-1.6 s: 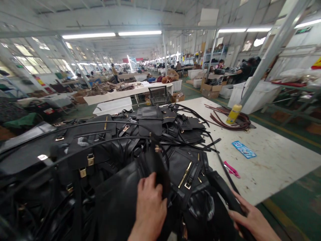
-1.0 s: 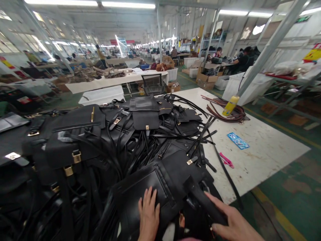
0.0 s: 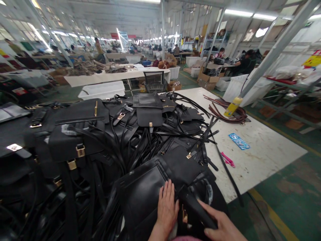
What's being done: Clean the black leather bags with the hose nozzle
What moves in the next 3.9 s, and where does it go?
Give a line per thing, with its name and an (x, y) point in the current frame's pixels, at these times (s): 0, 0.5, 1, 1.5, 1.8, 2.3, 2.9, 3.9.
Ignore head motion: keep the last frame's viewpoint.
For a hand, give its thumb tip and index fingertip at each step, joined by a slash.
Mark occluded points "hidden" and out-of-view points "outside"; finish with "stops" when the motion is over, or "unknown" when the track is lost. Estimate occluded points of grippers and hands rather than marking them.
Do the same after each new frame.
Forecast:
black hose nozzle: (197, 206) (181, 198) (164, 161) (168, 162) (161, 162) (158, 191) (143, 204) (164, 206)
black leather bag with gold clasps: (153, 187) (152, 187) (150, 184) (151, 184) (154, 186) (161, 192) (166, 190) (163, 192)
left hand: (174, 202)/(175, 185) (172, 206)/(167, 185) (172, 213)/(173, 190) (172, 208)/(175, 193) (177, 195)/(182, 190) (128, 200)/(120, 196) (126, 202)/(126, 205) (142, 236)/(145, 237)
right hand: (209, 233)/(196, 200) (188, 215)/(180, 188) (162, 166)/(160, 161) (167, 165)/(164, 159) (162, 169)/(159, 156) (169, 212)/(161, 184) (148, 225)/(143, 196) (177, 229)/(166, 198)

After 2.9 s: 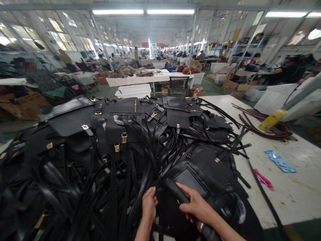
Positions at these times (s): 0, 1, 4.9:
black hose nozzle: (177, 192) (198, 200) (252, 200)
black leather bag with gold clasps: (188, 189) (185, 191) (159, 103)
left hand: (157, 187)/(156, 190) (172, 221)/(172, 224) (195, 177)/(200, 170)
right hand: (183, 211)/(175, 185) (213, 223)/(199, 192) (258, 215)/(257, 201)

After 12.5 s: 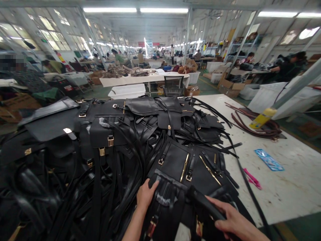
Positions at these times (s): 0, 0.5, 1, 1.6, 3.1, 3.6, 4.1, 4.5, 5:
black hose nozzle: (206, 203) (195, 197) (203, 216) (200, 208) (215, 202) (220, 216) (209, 186) (235, 205) (231, 216)
black leather bag with gold clasps: (168, 187) (166, 185) (166, 187) (167, 185) hidden hidden (192, 179) (195, 177) (194, 177)
left hand: (156, 182)/(149, 180) (156, 185)/(154, 183) (156, 186)/(155, 184) (156, 180)/(157, 180) unknown
right hand: (218, 225)/(204, 196) (206, 217)/(196, 191) (214, 239)/(199, 205) (214, 234)/(199, 201) (233, 231)/(216, 199) (231, 236)/(214, 201) (220, 208)/(213, 184) (245, 228)/(236, 199) outside/(230, 209)

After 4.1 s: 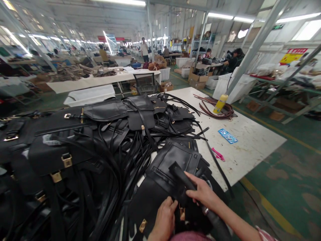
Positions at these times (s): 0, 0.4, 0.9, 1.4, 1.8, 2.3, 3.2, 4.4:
black hose nozzle: (183, 177) (204, 186) (202, 196) (198, 197) (187, 202) (190, 208) (195, 197) (189, 200)
left hand: (172, 212)/(180, 206) (173, 195)/(175, 186) (171, 196)/(176, 192) (171, 196)/(176, 192) (167, 199)/(171, 192) (167, 198)/(169, 188) (174, 200)/(173, 198) (174, 206)/(172, 205)
right hand: (192, 194)/(185, 173) (212, 203)/(205, 180) (215, 219)/(201, 191) (213, 224)/(198, 193) (201, 224)/(188, 195) (199, 224)/(186, 195) (209, 221)/(195, 191) (209, 219)/(188, 195)

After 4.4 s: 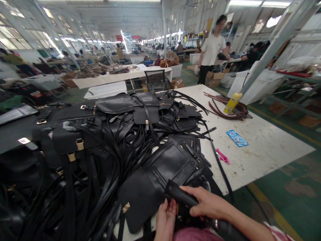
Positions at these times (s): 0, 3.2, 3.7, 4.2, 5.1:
black hose nozzle: (180, 194) (180, 151) (184, 152) (151, 169) (178, 179)
black leather bag with gold clasps: (165, 173) hidden hidden (163, 185) (166, 175)
right hand: (196, 215)/(180, 190) (182, 157)/(179, 147) (184, 160)/(184, 149) (157, 181)/(152, 166) (193, 200)/(177, 172)

